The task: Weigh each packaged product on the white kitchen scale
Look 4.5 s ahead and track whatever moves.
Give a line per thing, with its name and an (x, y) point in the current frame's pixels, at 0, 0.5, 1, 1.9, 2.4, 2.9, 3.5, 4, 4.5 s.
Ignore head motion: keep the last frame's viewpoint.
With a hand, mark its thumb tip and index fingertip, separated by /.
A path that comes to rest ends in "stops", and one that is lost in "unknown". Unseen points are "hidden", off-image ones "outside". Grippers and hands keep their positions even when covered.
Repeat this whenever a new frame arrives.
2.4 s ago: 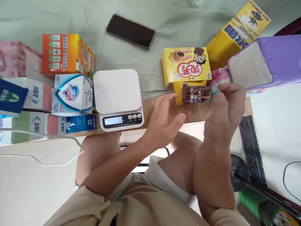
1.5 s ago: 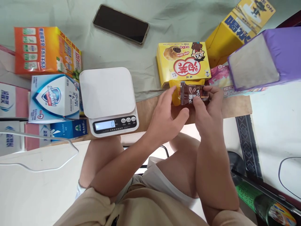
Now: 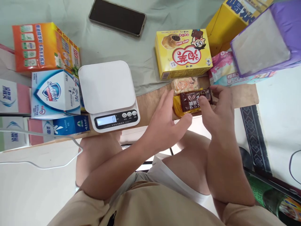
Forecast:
clear-wrapped pastry snack: (186, 85) (186, 85) (186, 74) (94, 87) (98, 86) (98, 86) (99, 89) (99, 88) (97, 75)
left hand: (189, 114)/(185, 93) (188, 103)/(187, 84) (192, 109)/(181, 77) (52, 137)/(40, 84) unknown
right hand: (198, 97)/(206, 89) (191, 94)/(195, 82) (201, 91)/(198, 74) (109, 97)/(115, 81) (114, 91)/(119, 80) (107, 90)/(114, 75) (95, 102)/(97, 72) (98, 104)/(92, 73) (99, 92)/(86, 58)

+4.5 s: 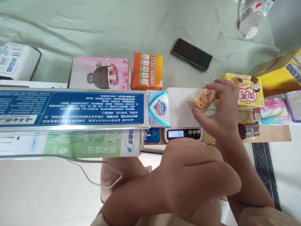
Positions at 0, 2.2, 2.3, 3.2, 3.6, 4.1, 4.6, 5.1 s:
brown cocoa wafer packet: (249, 130) (257, 128) (255, 127) (245, 117) stops
yellow wrapped soap bar: (236, 130) (236, 130) (239, 131) (245, 136) (211, 114) (201, 109) (196, 107) (196, 107)
clear-wrapped pastry snack: (203, 99) (168, 74) stops
right hand: (193, 109)/(203, 87) (270, 135)/(267, 117) (268, 138)/(261, 118) (256, 123)/(247, 117) (230, 105)/(230, 92) (210, 105)/(211, 100) (230, 100)/(222, 96) (230, 110)/(222, 105)

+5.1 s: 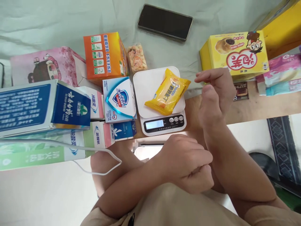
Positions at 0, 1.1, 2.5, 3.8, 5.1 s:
brown cocoa wafer packet: (240, 92) (240, 92) hidden (237, 90) (167, 91)
yellow wrapped soap bar: (168, 92) (174, 89) (136, 49) stops
left hand: (197, 167)/(190, 168) (173, 109)/(175, 88) (171, 141)/(170, 135) (245, 128)/(243, 108) (177, 132)/(172, 126)
right hand: (204, 88)/(195, 82) (190, 86)/(190, 76) (137, 44)/(142, 37) (249, 91)/(244, 83) (177, 81)/(169, 74)

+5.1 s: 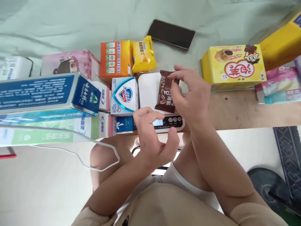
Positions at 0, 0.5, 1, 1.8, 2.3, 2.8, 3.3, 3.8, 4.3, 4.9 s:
brown cocoa wafer packet: (167, 92) (165, 93) (165, 93) (165, 93) (166, 93) (166, 95) (167, 96) (174, 91) (144, 39) (140, 50)
left hand: (172, 126)/(167, 119) (172, 160)/(151, 163) (172, 161)/(155, 161) (175, 152)/(159, 154) (174, 151)/(158, 153) (175, 155)/(157, 158) (171, 162)/(148, 166) (166, 154)/(141, 162) (162, 140)/(139, 145) (165, 138)/(142, 146)
right hand: (176, 83)/(170, 77) (192, 89)/(187, 83) (188, 90)/(185, 86) (158, 116)/(168, 81) (159, 113)/(168, 80) (164, 106)/(173, 80) (159, 111)/(166, 84) (168, 105)/(175, 79) (144, 62)/(134, 27) unknown

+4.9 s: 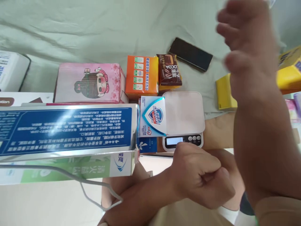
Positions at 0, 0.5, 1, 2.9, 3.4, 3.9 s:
yellow cream puff box: (230, 91) (230, 91) (255, 92) (270, 152) stops
left hand: (217, 170)/(197, 180) (237, 171)/(228, 178) (247, 163)/(241, 169) (248, 197)/(273, 193) unknown

